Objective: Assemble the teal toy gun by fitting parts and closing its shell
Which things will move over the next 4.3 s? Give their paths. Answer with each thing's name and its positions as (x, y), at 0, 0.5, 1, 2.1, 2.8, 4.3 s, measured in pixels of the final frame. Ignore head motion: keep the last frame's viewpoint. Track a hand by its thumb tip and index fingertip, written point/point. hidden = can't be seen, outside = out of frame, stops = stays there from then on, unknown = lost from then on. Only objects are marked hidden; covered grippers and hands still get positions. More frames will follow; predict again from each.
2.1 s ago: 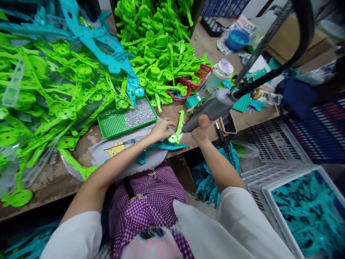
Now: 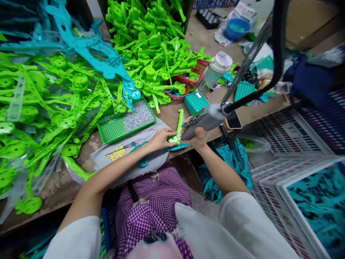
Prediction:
gray hanging electric screwdriver: (205, 121) (195, 111) (185, 101) outside stops
teal toy shell half with green arms: (147, 152) (147, 152) (145, 150) (137, 154) (141, 153) (142, 152)
left hand: (176, 144)/(179, 137) (176, 145)/(178, 140) (161, 137)/(165, 132) (134, 158)/(138, 160) (144, 153)/(152, 152) (136, 158)/(141, 156)

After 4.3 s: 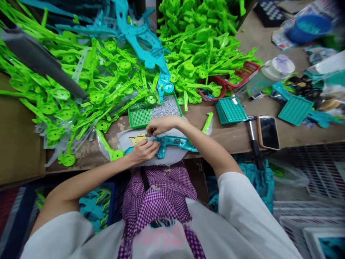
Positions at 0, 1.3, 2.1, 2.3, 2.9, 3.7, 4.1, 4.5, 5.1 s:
left hand: (155, 147)/(159, 146) (160, 152)/(163, 152) (159, 145)/(158, 146) (158, 149)/(162, 150) (163, 141)/(162, 142) (162, 148)/(162, 151) (163, 146)/(164, 146) stops
right hand: (156, 135)/(149, 139) (177, 139)/(175, 139) (172, 146)/(170, 147) (172, 139)/(172, 140) (165, 145)/(166, 142) (164, 144)/(164, 144) (167, 143)/(163, 143) (167, 140)/(165, 143) (165, 140)/(164, 140)

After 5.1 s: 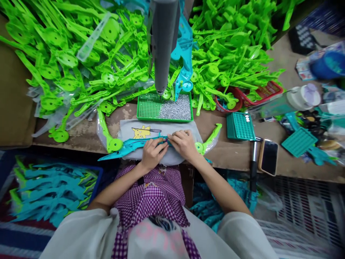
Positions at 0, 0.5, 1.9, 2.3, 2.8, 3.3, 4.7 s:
right hand: (169, 139)/(167, 138) (168, 138)/(165, 138) (175, 144)/(171, 141) (170, 143)/(171, 143) (172, 140)/(172, 143) (171, 146)/(169, 142) (191, 137)/(190, 136)

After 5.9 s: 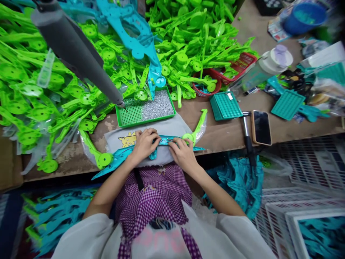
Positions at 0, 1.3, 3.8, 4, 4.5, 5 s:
teal toy shell cover half: (133, 33) (133, 33) (133, 33) (133, 33) (132, 27) (143, 20)
right hand: (170, 148)/(168, 144) (168, 147)/(164, 139) (149, 93)/(149, 91) (159, 75)/(148, 69) (148, 52)/(134, 58) (157, 14)/(141, 9)

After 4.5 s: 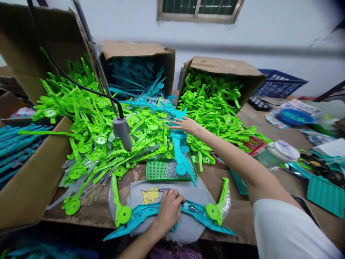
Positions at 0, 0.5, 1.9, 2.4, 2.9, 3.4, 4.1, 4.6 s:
teal toy shell cover half: (176, 119) (185, 120) (167, 223) (170, 220) (174, 218) (174, 218) (176, 216) (176, 213)
left hand: (179, 202)/(184, 204) (182, 206)/(183, 206) (190, 228)/(200, 217) (199, 233)/(194, 214) (197, 237)/(196, 214) (155, 215)/(157, 199) (155, 215)/(155, 201) (158, 213)/(160, 199)
right hand: (180, 127)/(169, 128) (190, 114)/(181, 111) (186, 212)/(182, 192) (184, 213)/(181, 196) (184, 210)/(182, 197) (192, 209)/(187, 197) (218, 236)/(211, 211) (214, 237)/(212, 210)

